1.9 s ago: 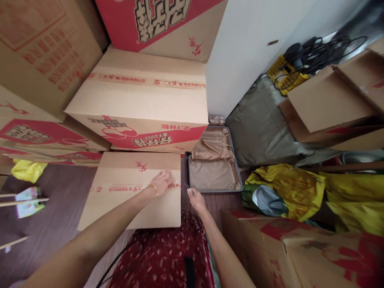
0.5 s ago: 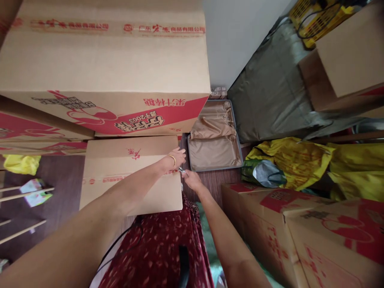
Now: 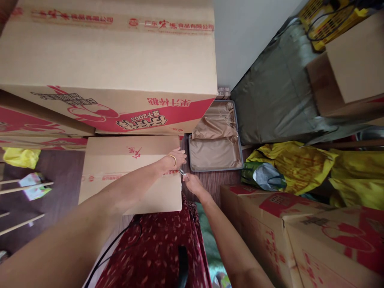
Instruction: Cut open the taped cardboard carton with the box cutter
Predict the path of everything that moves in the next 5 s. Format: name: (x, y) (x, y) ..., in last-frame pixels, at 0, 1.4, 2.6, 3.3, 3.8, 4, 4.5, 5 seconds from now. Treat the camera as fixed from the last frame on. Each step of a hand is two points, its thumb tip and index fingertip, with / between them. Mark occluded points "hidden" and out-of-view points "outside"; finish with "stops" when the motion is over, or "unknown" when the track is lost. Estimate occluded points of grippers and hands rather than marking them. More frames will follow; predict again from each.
pale green box cutter: (183, 174) (197, 196) hidden (70, 184) (67, 193) (67, 195) (48, 214) (76, 203)
left hand: (181, 165)/(182, 166) (176, 173)/(177, 172) unknown
right hand: (185, 177)/(184, 180) (197, 198)/(199, 204) (86, 199)/(101, 194) (115, 198)/(121, 184) (116, 199)/(123, 184) (114, 199)/(122, 184) (99, 200)/(111, 187) (69, 192)/(77, 193)

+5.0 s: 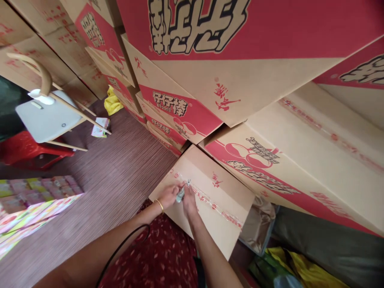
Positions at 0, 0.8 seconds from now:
pale green box cutter: (181, 194) (192, 183)
left hand: (177, 186)/(179, 191) (171, 177)/(170, 179)
right hand: (186, 183)/(181, 184) (192, 186)/(191, 184)

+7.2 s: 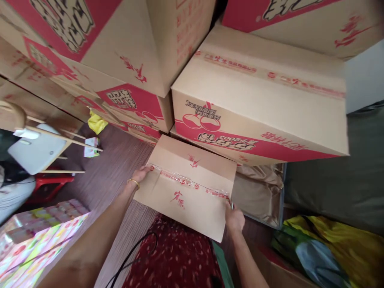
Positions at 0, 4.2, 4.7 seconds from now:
pale green box cutter: (231, 205) (244, 85) (244, 85)
taped brown cardboard carton: (188, 184) (179, 183) (182, 182)
left hand: (151, 167)/(151, 170) (158, 174)/(156, 170) (163, 171)/(160, 170)
right hand: (227, 201)/(229, 204) (183, 167)/(183, 157) (183, 170)/(185, 158)

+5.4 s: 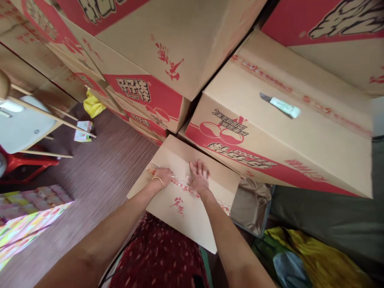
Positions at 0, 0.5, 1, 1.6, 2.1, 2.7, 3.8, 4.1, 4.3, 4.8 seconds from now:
left hand: (170, 176)/(170, 178) (173, 176)/(171, 177) (173, 177)/(171, 177) (173, 177)/(171, 177) (172, 176)/(171, 178) (172, 179)/(172, 179) (193, 197)/(196, 186) (199, 191)/(197, 188) (199, 194)/(197, 190) (203, 223)/(197, 223)
right hand: (188, 176)/(191, 163) (225, 221)/(229, 217) (228, 216)/(227, 219) (229, 213)/(229, 214) (228, 212)/(227, 211) (226, 208)/(226, 205) (195, 184)/(199, 163) (198, 183)/(199, 163) (197, 182)/(198, 163) (194, 184)/(197, 163)

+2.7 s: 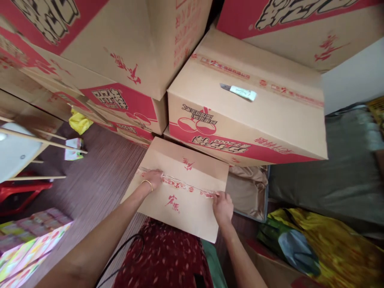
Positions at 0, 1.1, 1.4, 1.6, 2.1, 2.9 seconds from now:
taped brown cardboard carton: (179, 186) (177, 181) (175, 180) (179, 182) (177, 187) (178, 203)
left hand: (161, 178)/(161, 179) (184, 192)/(186, 180) (189, 185)/(187, 183) (189, 188)/(188, 185) (191, 212)/(187, 214) (171, 260)/(174, 258)
right hand: (217, 196)/(216, 194) (185, 179)/(186, 158) (188, 178)/(186, 159) (187, 177)/(185, 159) (184, 180)/(184, 159) (218, 250)/(214, 239)

